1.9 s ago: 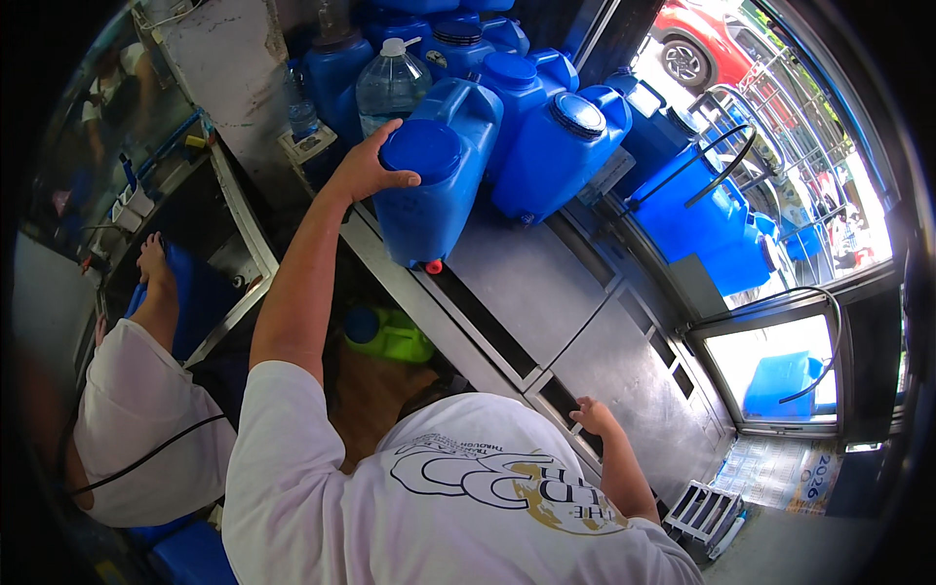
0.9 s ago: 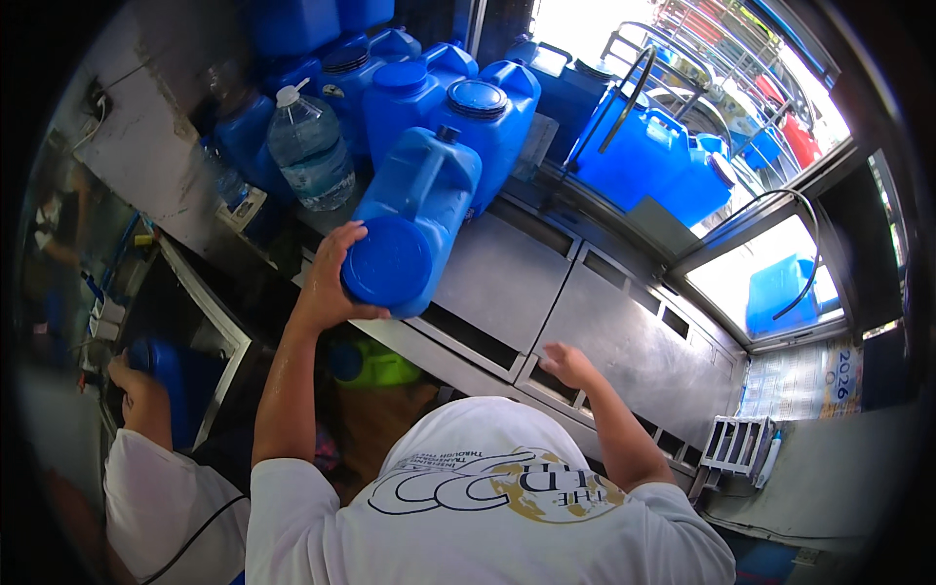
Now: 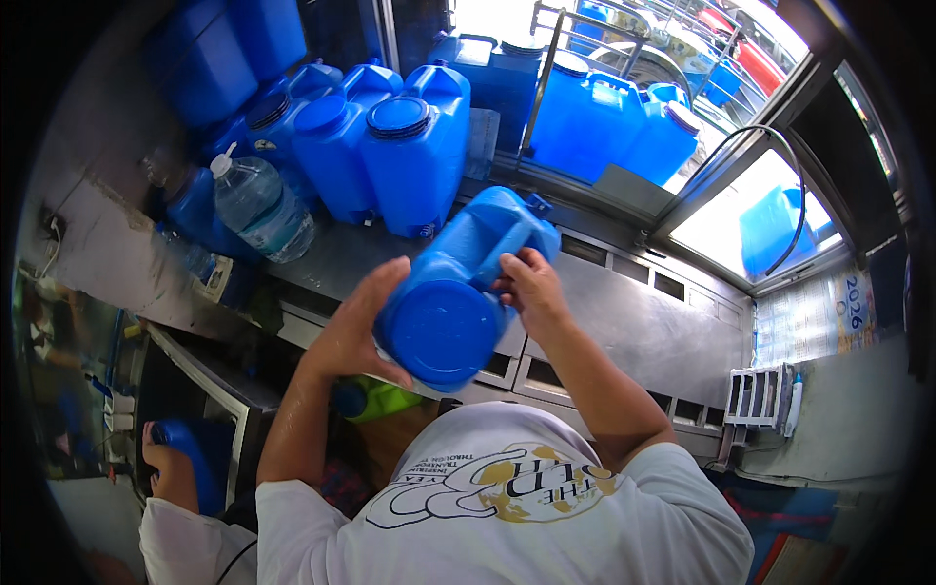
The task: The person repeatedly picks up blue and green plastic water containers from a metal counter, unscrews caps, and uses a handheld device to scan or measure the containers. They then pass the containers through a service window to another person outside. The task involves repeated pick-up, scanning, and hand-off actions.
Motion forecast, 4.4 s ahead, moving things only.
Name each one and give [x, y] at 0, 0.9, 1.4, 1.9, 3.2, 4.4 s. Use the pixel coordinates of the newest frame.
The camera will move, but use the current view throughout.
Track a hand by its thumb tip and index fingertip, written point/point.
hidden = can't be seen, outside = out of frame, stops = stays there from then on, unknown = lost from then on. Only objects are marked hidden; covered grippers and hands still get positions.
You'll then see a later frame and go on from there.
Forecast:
light blue water jug with red spigot: [465, 287] [701, 400] [721, 404] [749, 363] [664, 368] [610, 284]
deep blue water jug with dark-rimmed cap: [418, 154] [412, 154] [503, 209] [567, 236] [783, 338] [787, 306]
left hand: [412, 373]/[401, 263] [399, 97]/[388, 85] [484, 175]/[480, 154] [558, 223]/[542, 200] [698, 433]/[721, 362] [741, 390]/[723, 311]
right hand: [504, 256]/[505, 251] [762, 391]/[763, 395] [771, 397]/[771, 396] [789, 348]/[789, 343] [691, 357]/[685, 326] [789, 259]/[793, 261]

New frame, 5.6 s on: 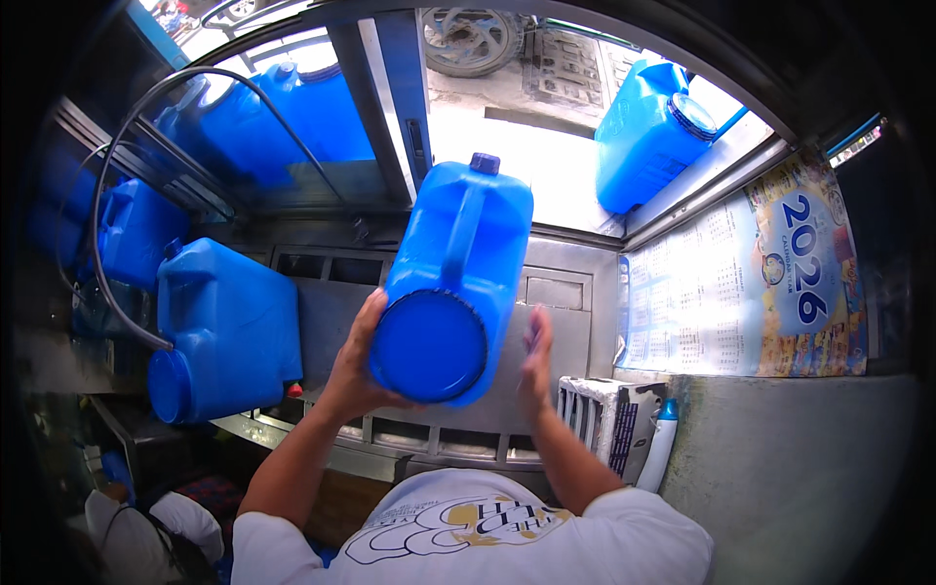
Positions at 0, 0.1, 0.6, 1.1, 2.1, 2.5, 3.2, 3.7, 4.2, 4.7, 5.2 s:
deep blue water jug with dark-rimmed cap: [453, 281] [465, 267] [509, 191] [505, 142] [475, 114] [441, 107] [441, 109] [431, 107] stops
metal-framed sliding glass window: [285, 110] [285, 110] [285, 110] [285, 110] [285, 110] [285, 110] [285, 110] [285, 110] [356, 129] [492, 129] [492, 129]
left hand: [422, 409]/[383, 294] [443, 392]/[401, 278] [421, 335]/[394, 285] [429, 328]/[406, 292] unknown
right hand: [528, 353]/[543, 300] [487, 396]/[526, 336] [551, 256]/[564, 232] [549, 158]/[548, 151] [471, 107]/[501, 103] [458, 109]/[480, 103] [438, 35]/[458, 18] [437, 50]/[450, 36] [494, 67]/[501, 59] [625, 275]/[644, 257] [647, 298]/[663, 283]

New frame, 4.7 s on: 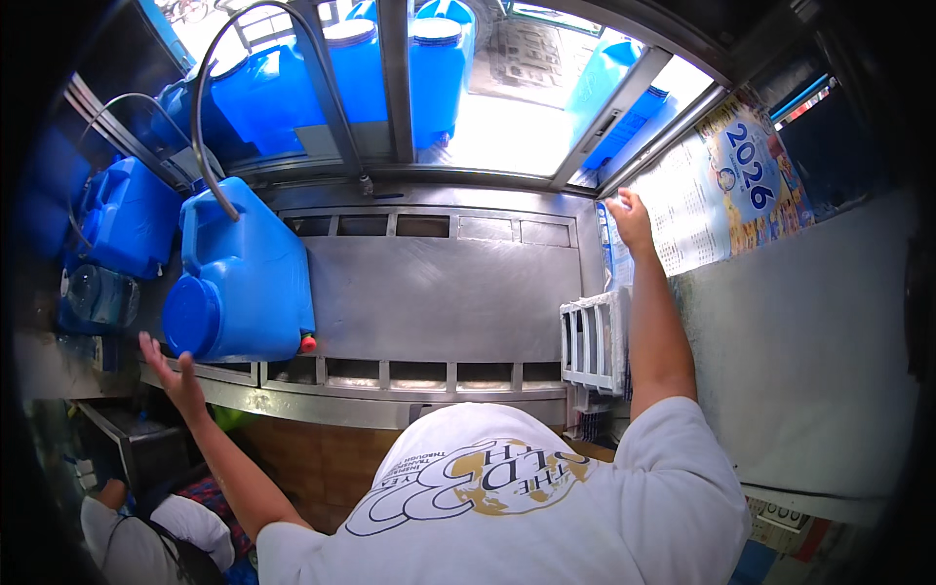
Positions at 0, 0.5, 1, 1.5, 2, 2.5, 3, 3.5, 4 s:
light blue water jug with red spigot: [241, 275] [241, 275] [241, 275] [241, 275] [241, 275] [241, 275] [237, 285] [282, 278] [306, 270]
metal-framed sliding glass window: [490, 91] [490, 91] [524, 99] [515, 102] [528, 101] [530, 87] stops
left hand: [180, 356]/[143, 338] [360, 206]/[331, 168] [393, 87]/[372, 87] [386, 84]/[358, 88] [385, 90]/[368, 92] [389, 344]/[375, 325] [231, 342]/[166, 304] [306, 360]/[211, 315] [330, 353]/[251, 300]
right hand: [608, 200]/[621, 188] [628, 218]/[639, 209] [634, 147]/[654, 144] [637, 138]/[649, 139] [639, 140]/[649, 139] [540, 224]/[544, 214] [316, 290]/[320, 254] [239, 314]/[278, 252] [223, 354]/[249, 310]

